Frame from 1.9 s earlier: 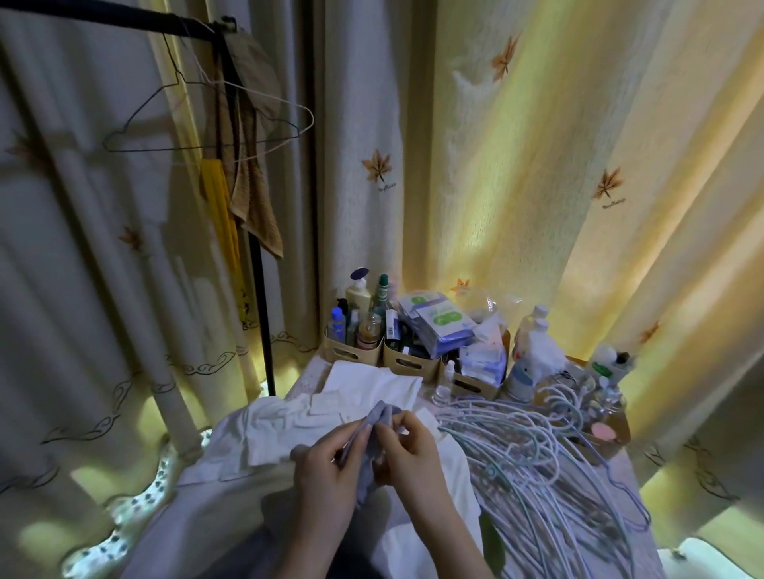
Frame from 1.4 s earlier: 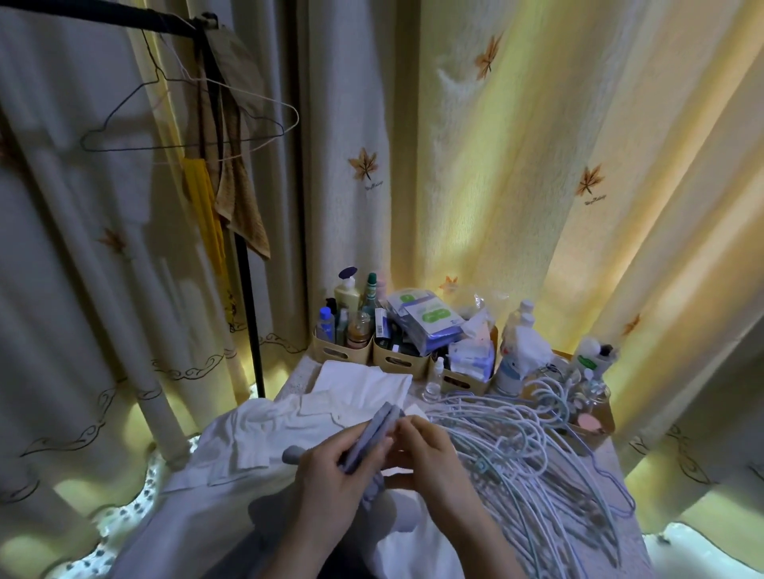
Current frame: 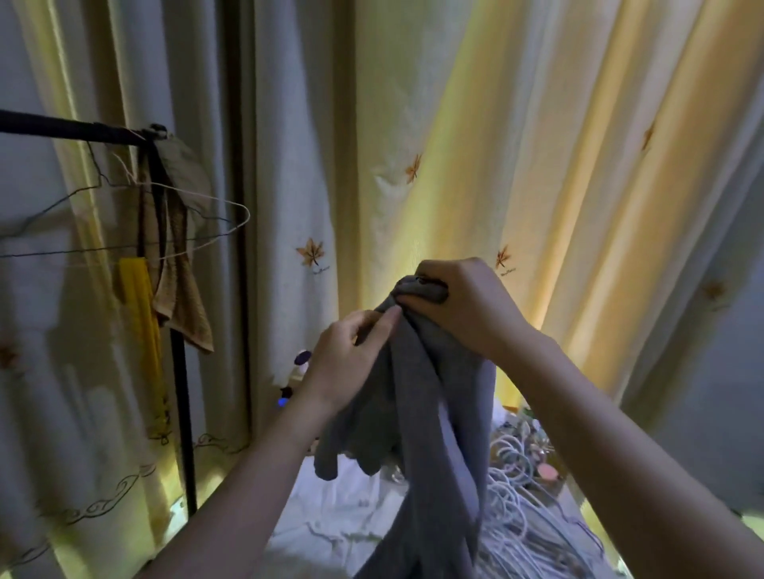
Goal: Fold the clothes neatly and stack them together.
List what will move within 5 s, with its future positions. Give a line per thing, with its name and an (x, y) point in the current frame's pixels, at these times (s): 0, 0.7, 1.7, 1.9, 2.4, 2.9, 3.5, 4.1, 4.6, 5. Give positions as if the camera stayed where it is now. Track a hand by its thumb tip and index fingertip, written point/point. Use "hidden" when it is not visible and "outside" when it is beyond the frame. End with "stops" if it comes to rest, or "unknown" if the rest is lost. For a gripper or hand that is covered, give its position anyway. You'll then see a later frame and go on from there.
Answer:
gray T-shirt: (430, 430) (458, 386) (478, 396) (473, 379) (454, 380) (448, 429) (401, 453) (416, 381) outside outside
left hand: (398, 311)/(404, 327) (397, 398)/(398, 367) (406, 401)/(408, 400) (355, 348)/(364, 347) (339, 329)/(343, 291) (371, 394)/(393, 410) (357, 419)/(355, 385) (330, 389)/(337, 381) outside outside
right hand: (399, 295)/(432, 299) (475, 238)/(463, 251) (480, 270)/(478, 274) (498, 255)/(496, 263) (503, 242)/(508, 249) (493, 271)/(485, 277) (500, 341)/(494, 325) (488, 280)/(480, 271) (429, 483)/(429, 474) outside

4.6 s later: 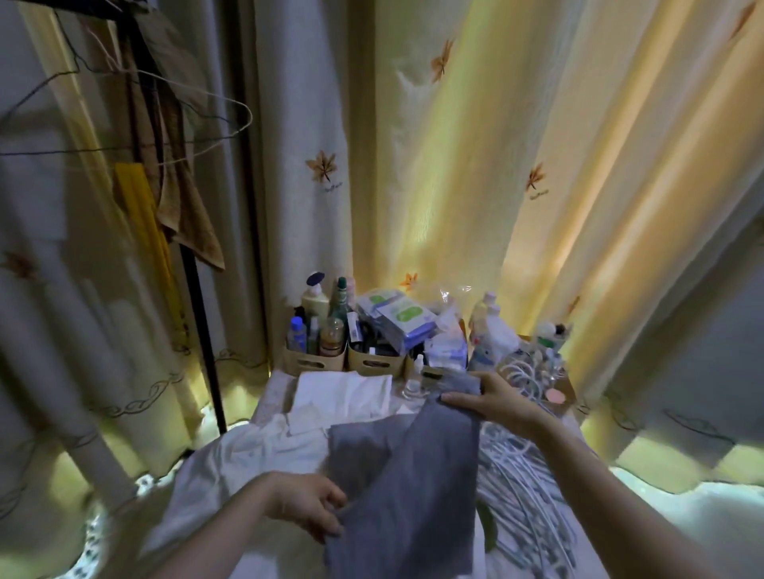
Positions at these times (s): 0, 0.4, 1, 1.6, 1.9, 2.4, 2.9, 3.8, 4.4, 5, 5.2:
gray T-shirt: (412, 489) (389, 496) (390, 532) (374, 482) (371, 477) (355, 393) (352, 364) stops
white collared shirt: (269, 466) (269, 466) (269, 466) (269, 466) (269, 466) (269, 466) (269, 466) (340, 458) (352, 471) (357, 495) (367, 468)
left hand: (339, 532)/(345, 525) (350, 528)/(340, 547) outside (338, 476)/(335, 476) (334, 483)/(327, 479) (332, 405)/(336, 404) (307, 400)/(294, 391) (312, 376)/(316, 379) (309, 376)/(311, 366) (326, 390)/(312, 407) (317, 360)/(304, 372)
right hand: (440, 398)/(440, 391) (420, 505)/(443, 507) outside/(461, 577) (404, 480)/(417, 474) (400, 464)/(420, 484) (389, 390)/(390, 389) (396, 400)/(401, 380) (423, 417)/(421, 416) (442, 390)/(438, 400) (415, 453)/(422, 438) (437, 412)/(435, 390)

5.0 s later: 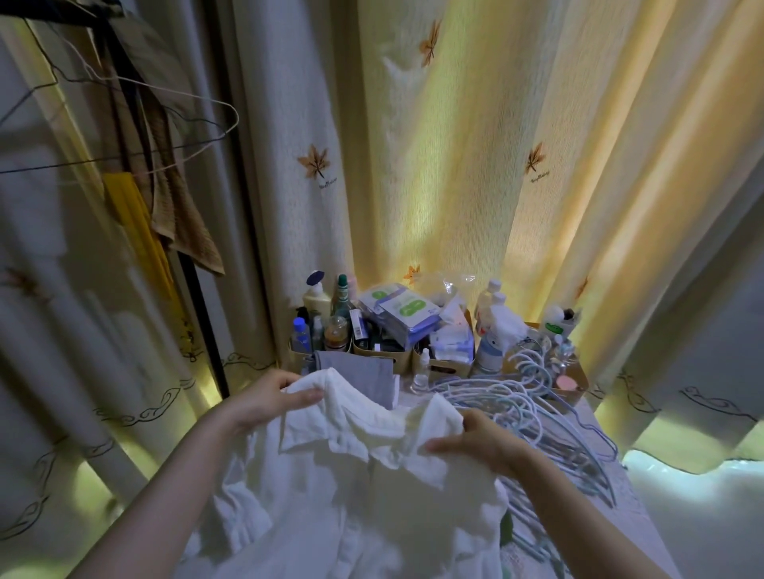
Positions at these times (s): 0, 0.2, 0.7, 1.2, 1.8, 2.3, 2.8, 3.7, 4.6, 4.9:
white collared shirt: (358, 501) (363, 477) (387, 414) (403, 421) (397, 450) (371, 430) (365, 323) (448, 284) (462, 306) (466, 327)
left hand: (327, 392)/(314, 410) (315, 362)/(304, 375) (326, 295)/(311, 326) (391, 356)/(410, 367) (403, 388)/(399, 359) (376, 317)/(368, 282) (332, 214)/(350, 214) (416, 354)/(415, 313) (327, 312)/(361, 328) (433, 386)/(413, 345)
right hand: (422, 451)/(429, 435) (441, 409)/(437, 387) (472, 291)/(488, 324) (396, 347)/(412, 376) (401, 375)/(392, 399) (379, 286)/(401, 291) (388, 123)/(441, 108) (462, 117)/(493, 91) (502, 143)/(537, 129) (479, 157)/(513, 147)

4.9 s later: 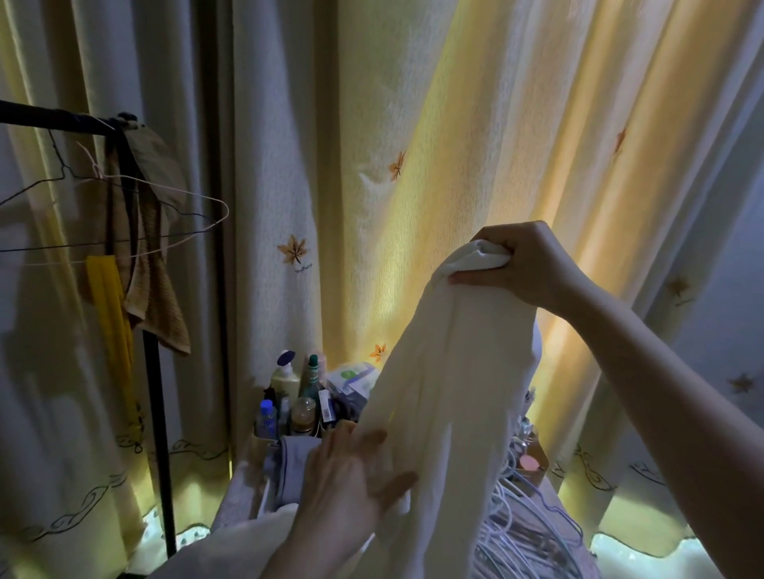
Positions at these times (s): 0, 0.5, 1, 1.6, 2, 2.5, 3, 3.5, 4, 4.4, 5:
white collared shirt: (448, 418) (433, 430) (432, 431) (447, 426) (439, 439) (386, 363) (351, 381) (389, 431) (391, 432) (391, 433) (376, 430)
left hand: (414, 472)/(393, 431) (321, 373)/(327, 376) (332, 379)/(327, 418) (438, 490)/(410, 473) (334, 418)/(334, 422) (285, 273)/(292, 282) (256, 339)/(314, 343) (283, 386)/(301, 407) (283, 385)/(299, 392) (302, 406)/(274, 352) (275, 426)/(282, 373)
right hand: (449, 276)/(473, 270) (496, 307)/(516, 290) (484, 288)/(502, 285) (458, 294)/(488, 295) (494, 311)/(505, 299) (503, 197)/(516, 193) (457, 235)/(470, 229) (476, 274)/(488, 270) (487, 284)/(498, 278) (481, 296)/(500, 293) (498, 326)/(487, 291)

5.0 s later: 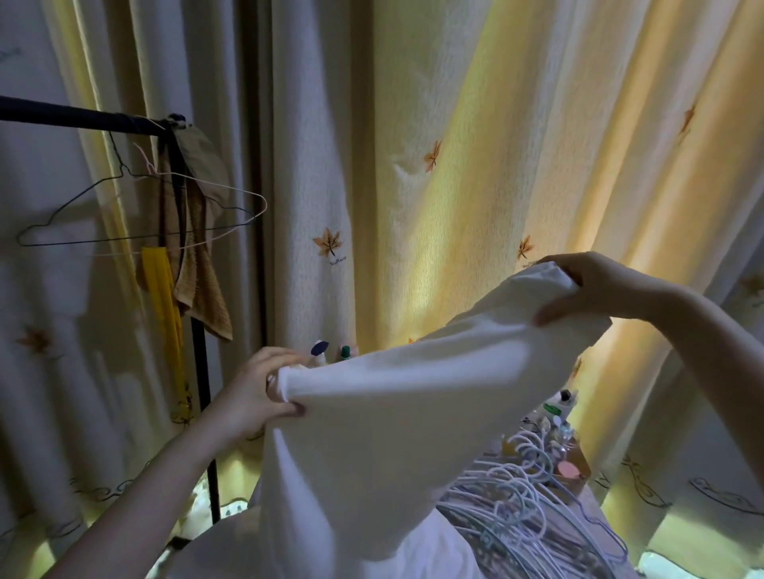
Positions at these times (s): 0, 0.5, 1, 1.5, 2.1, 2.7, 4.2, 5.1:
white collared shirt: (400, 424) (366, 333) (449, 440) outside outside outside (354, 427) (344, 451)
white rabbit-print T-shirt: (239, 555) (239, 555) (239, 555) (239, 555) (239, 555) (239, 555) (239, 555) outside
left hand: (302, 413)/(310, 363) (286, 323)/(288, 312) (289, 524)/(300, 506) outside outside outside (311, 432)/(295, 419) (293, 543)/(289, 526)
right hand: (532, 322)/(521, 285) (503, 187)/(508, 162) (506, 311)/(478, 285) (402, 480)/(405, 447) outside (431, 570)/(438, 562) (398, 433)/(402, 438) (416, 561)/outside

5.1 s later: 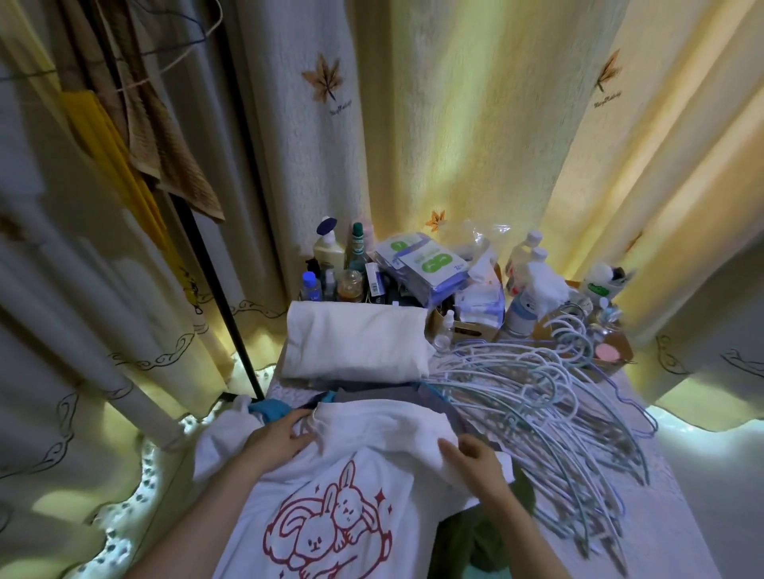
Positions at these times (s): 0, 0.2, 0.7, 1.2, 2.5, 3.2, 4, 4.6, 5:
white rabbit-print T-shirt: (334, 507) (335, 511) (386, 496) (415, 494) (409, 525) (407, 545) (415, 546) (388, 460) (469, 327)
left hand: (314, 425)/(309, 408) (315, 437)/(301, 424) (261, 377)/(266, 372) (399, 411)/(399, 418) (387, 455)/(381, 454) (418, 478)/(417, 471) (415, 482)/(433, 473) (397, 414)/(352, 410) (365, 96)/(399, 123)
right hand: (438, 442)/(450, 461) (433, 469)/(439, 473) (565, 385)/(563, 413) (456, 424)/(456, 445) (448, 501)/(481, 528) (412, 470)/(407, 491) (442, 445)/(465, 462) (406, 334)/(428, 338) outside

